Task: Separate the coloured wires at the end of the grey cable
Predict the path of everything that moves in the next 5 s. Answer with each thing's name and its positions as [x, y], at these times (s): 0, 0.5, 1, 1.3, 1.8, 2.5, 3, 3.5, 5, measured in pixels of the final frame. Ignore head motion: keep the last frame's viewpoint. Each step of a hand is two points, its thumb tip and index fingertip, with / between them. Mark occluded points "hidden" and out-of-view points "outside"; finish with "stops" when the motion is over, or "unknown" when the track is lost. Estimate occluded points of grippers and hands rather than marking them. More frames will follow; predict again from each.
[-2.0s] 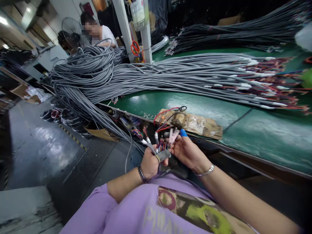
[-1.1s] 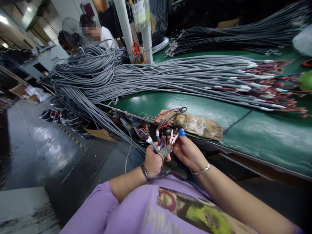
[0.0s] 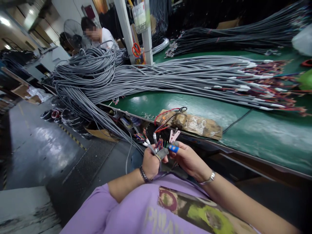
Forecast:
bunch of grey cables with coloured wire ends: [155, 151] [155, 149] [157, 148] [157, 148] [154, 147] [165, 164] [144, 153] [160, 156] [156, 157]
left hand: [168, 148]/[166, 158] [168, 146]/[166, 153] [171, 144]/[168, 151] [172, 145]/[169, 152] [165, 143]/[169, 149] [179, 177]/[179, 174] [150, 146]/[160, 146] [173, 156]/[169, 162] [170, 157]/[165, 163]
right hand: [169, 146]/[170, 150] [177, 131]/[171, 138] [177, 129]/[170, 135] [177, 129]/[169, 135] [186, 133]/[179, 141] [178, 158]/[172, 155] [166, 162]/[165, 160] [169, 155]/[169, 157] [167, 153]/[170, 157]

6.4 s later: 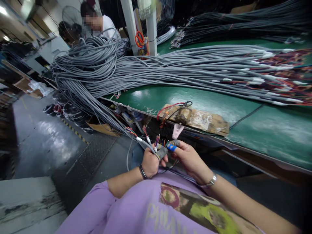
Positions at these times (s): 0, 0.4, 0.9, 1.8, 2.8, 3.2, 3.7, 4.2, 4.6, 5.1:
bunch of grey cables with coloured wire ends: [155, 151] [152, 148] [159, 142] [160, 142] [161, 145] [160, 146] [159, 146] [159, 146] [156, 148] [159, 146]
left hand: [168, 147]/[165, 156] [165, 145]/[161, 152] [172, 144]/[167, 148] [172, 145]/[169, 148] [176, 143]/[172, 152] [175, 145]/[170, 153] [173, 142]/[170, 151] [173, 142]/[170, 152] [170, 144]/[167, 152] [173, 141]/[171, 151]
right hand: [167, 144]/[169, 150] [187, 132]/[178, 140] [182, 125]/[175, 132] [181, 125]/[175, 132] [181, 125]/[173, 131] [184, 124]/[174, 131] [182, 125]/[172, 131] [183, 124]/[173, 131] [180, 128]/[174, 131] [183, 127]/[175, 134]

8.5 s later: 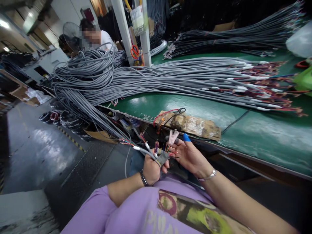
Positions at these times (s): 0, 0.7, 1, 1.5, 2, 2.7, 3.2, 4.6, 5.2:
bunch of grey cables with coloured wire ends: [154, 157] [159, 160] [157, 158] [156, 152] [156, 153] [160, 160] [155, 154] [157, 151] [156, 152]
left hand: [167, 152]/[166, 160] [175, 159]/[170, 166] [171, 156]/[168, 162] [168, 146]/[168, 152] [169, 147]/[168, 155] [177, 161]/[172, 167] [168, 151]/[166, 159] [171, 147]/[169, 156] [170, 147]/[167, 157]
right hand: [182, 134]/[172, 140] [169, 154]/[168, 156] [177, 146]/[176, 149] [178, 130]/[171, 138] [178, 129]/[169, 136] [167, 152]/[170, 155] [177, 142]/[176, 149] [178, 130]/[167, 138] [178, 130]/[170, 136]

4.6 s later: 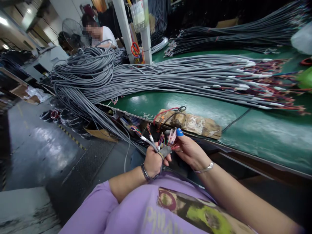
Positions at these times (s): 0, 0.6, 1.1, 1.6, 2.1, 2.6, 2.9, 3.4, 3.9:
left hand: [171, 145]/[168, 155] [169, 146]/[167, 155] [163, 145]/[163, 152] [166, 145]/[166, 152] [167, 152]/[164, 159] [168, 151]/[166, 159] [171, 153]/[169, 160] [167, 151]/[166, 159] [166, 150]/[166, 160]
right hand: [178, 129]/[167, 136] [178, 128]/[169, 135] [176, 129]/[170, 134] [177, 129]/[169, 133] [170, 148]/[171, 151] [175, 147]/[172, 151] [168, 151]/[170, 154] [165, 148]/[167, 152] [164, 148]/[168, 153]

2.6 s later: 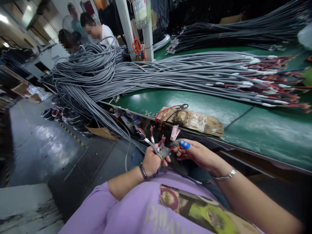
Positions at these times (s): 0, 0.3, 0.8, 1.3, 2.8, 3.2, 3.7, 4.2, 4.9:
left hand: [170, 147]/[168, 156] [173, 150]/[171, 157] [169, 148]/[168, 156] [168, 147]/[167, 157] [175, 144]/[174, 152] [176, 143]/[174, 151] [173, 145]/[171, 154] [176, 142]/[175, 151] [170, 143]/[169, 151]
right hand: [177, 144]/[174, 148] [170, 148]/[172, 151] [167, 145]/[169, 149] [166, 145]/[170, 150] unknown

